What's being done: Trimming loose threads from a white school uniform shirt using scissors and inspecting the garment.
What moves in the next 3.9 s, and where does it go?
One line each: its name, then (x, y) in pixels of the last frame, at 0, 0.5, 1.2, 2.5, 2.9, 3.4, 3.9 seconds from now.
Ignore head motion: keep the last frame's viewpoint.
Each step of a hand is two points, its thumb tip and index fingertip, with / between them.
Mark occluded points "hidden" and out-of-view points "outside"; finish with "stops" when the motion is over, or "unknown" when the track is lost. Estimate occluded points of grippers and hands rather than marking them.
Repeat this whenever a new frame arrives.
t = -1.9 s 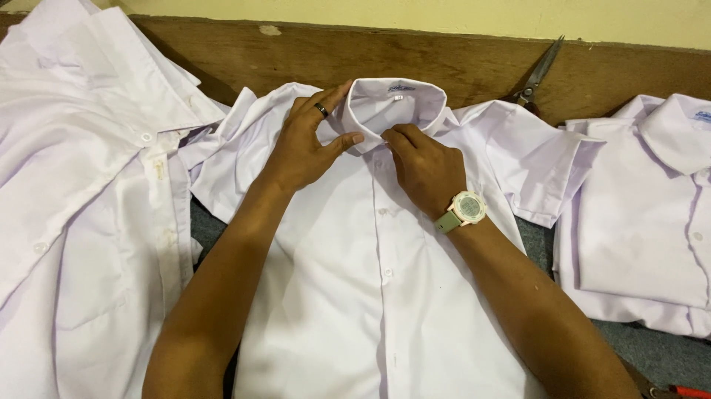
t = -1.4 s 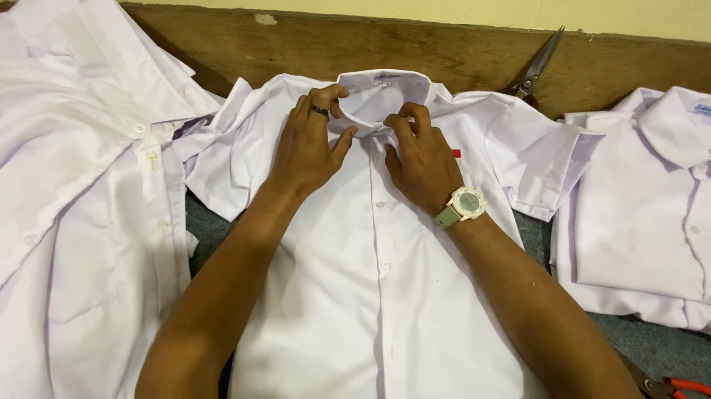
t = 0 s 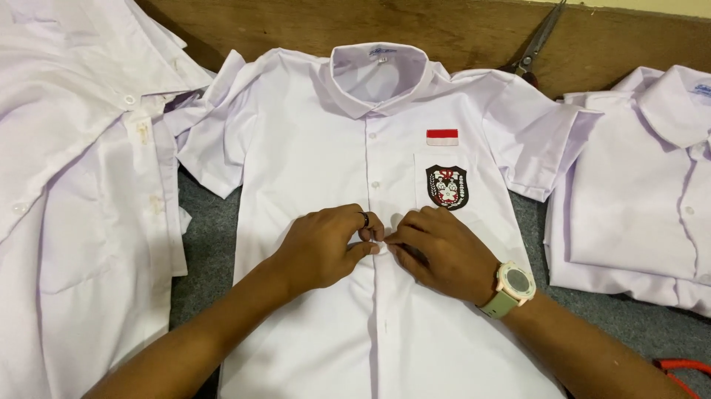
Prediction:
left hand: (371, 246)/(374, 235) (374, 248)/(366, 248) (370, 240)/(366, 244) (360, 251)/(361, 233) (371, 253)/(379, 219) (376, 255)/(382, 223) (378, 248)/(385, 214)
right hand: (392, 248)/(391, 243) (396, 262)/(393, 256) (398, 256)/(388, 248) (402, 255)/(393, 246) (401, 251)/(392, 243) (395, 263)/(386, 259) (394, 248)/(387, 248)

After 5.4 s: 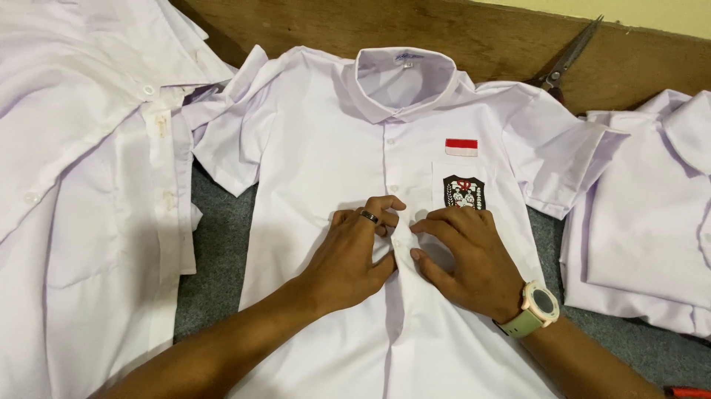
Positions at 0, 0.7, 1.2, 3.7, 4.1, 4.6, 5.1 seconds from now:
left hand: (390, 256)/(398, 213) (398, 253)/(408, 222) (395, 255)/(413, 217) outside/(414, 346) (277, 114)/(259, 68) (259, 91)/(242, 72) (374, 191)/(364, 198)
right hand: (416, 252)/(416, 232) (415, 245)/(424, 226) (418, 232)/(421, 232) (398, 109)/(400, 104) (403, 109)/(405, 101) (401, 110)/(400, 98) (399, 111)/(399, 99)

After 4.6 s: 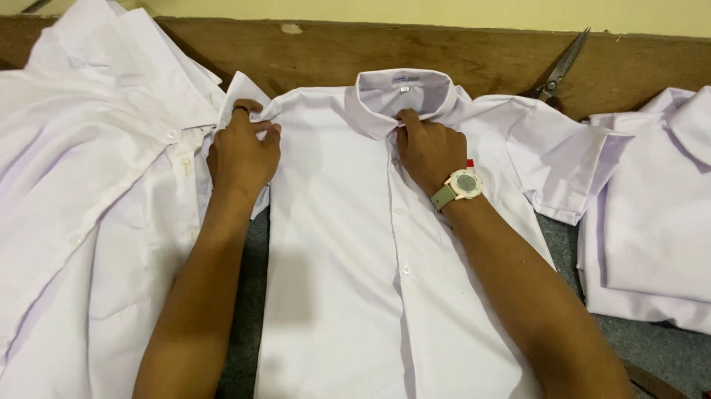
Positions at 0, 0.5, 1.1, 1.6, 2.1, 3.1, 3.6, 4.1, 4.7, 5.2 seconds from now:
left hand: (273, 125)/(257, 109) (386, 211)/(377, 217) (400, 242)/(395, 248) (406, 242)/(395, 249) (413, 296)/(401, 305) unknown
right hand: (407, 130)/(406, 119) (405, 131)/(404, 120) (407, 127)/(407, 120) (407, 127)/(406, 119) (406, 129)/(404, 120) (412, 129)/(406, 123) (408, 128)/(408, 121) (397, 130)/(401, 113) (433, 264)/(435, 252) (550, 304)/(587, 300)

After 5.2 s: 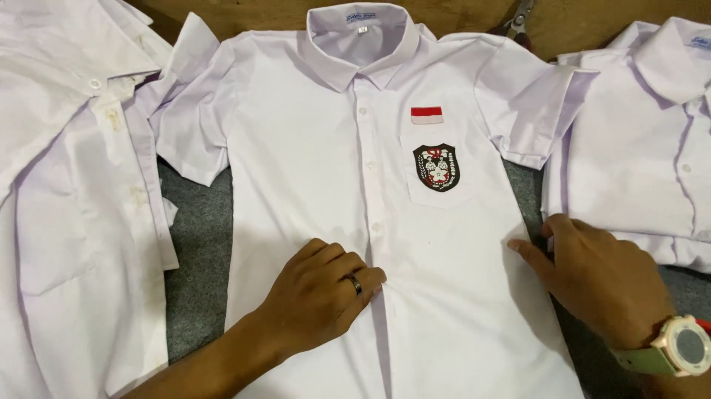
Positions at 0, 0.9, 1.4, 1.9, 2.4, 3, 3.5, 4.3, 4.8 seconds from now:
left hand: (374, 274)/(368, 283) (387, 316)/(397, 293) (387, 317)/(379, 300) (393, 314)/(385, 298) (388, 313)/(383, 302) (390, 316)/(382, 300) (382, 309)/(393, 301) (391, 309)/(390, 280) (390, 316)/(384, 281)
right hand: (516, 246)/(552, 240) (400, 306)/(430, 305) (407, 311)/(432, 314) (399, 321)/(424, 316) (407, 316)/(412, 310) (415, 309)/(404, 318) (400, 310)/(409, 319) (406, 314)/(415, 313) (406, 304)/(410, 321)

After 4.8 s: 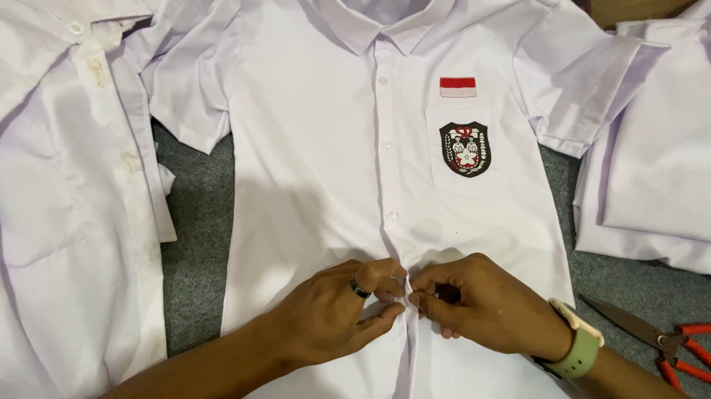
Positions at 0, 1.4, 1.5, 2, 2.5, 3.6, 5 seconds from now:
left hand: (399, 310)/(395, 275) (387, 301)/(405, 273) (390, 300)/(405, 272) (391, 299)/(391, 287) (390, 301)/(391, 265) (389, 302)/(394, 265) (402, 305)/(387, 269)
right hand: (416, 298)/(419, 316) (396, 317)/(400, 307) (396, 318)/(402, 307) (398, 314)/(409, 313) (398, 315)/(404, 309) (397, 316)/(408, 300) (411, 305)/(413, 312)

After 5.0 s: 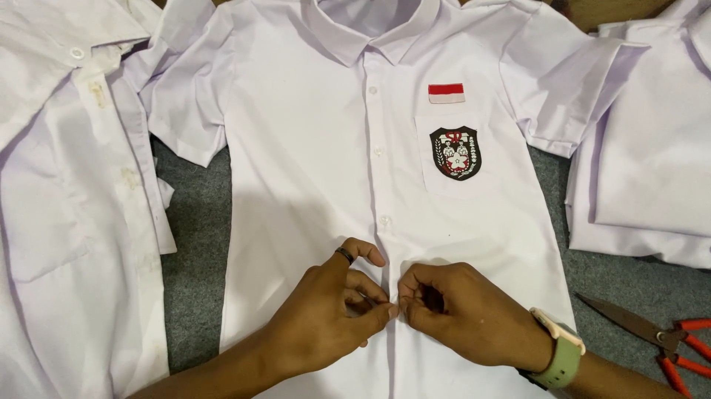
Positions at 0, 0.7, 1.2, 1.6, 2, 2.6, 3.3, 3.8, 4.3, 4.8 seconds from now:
left hand: (397, 309)/(381, 274) (387, 306)/(369, 276) (393, 325)/(378, 311) (393, 355)/(393, 318) (339, 230)/(342, 203) (401, 42)/(382, 14) (366, 32)/(367, 25) (365, 22)/(363, 19) stops
right hand: (407, 309)/(409, 316) (415, 313)/(411, 317) (410, 306)/(407, 313) (401, 309)/(402, 308) (432, 248)/(434, 228) outside/(531, 10) (484, 51)/(490, 42) (490, 47)/(495, 45) outside outside

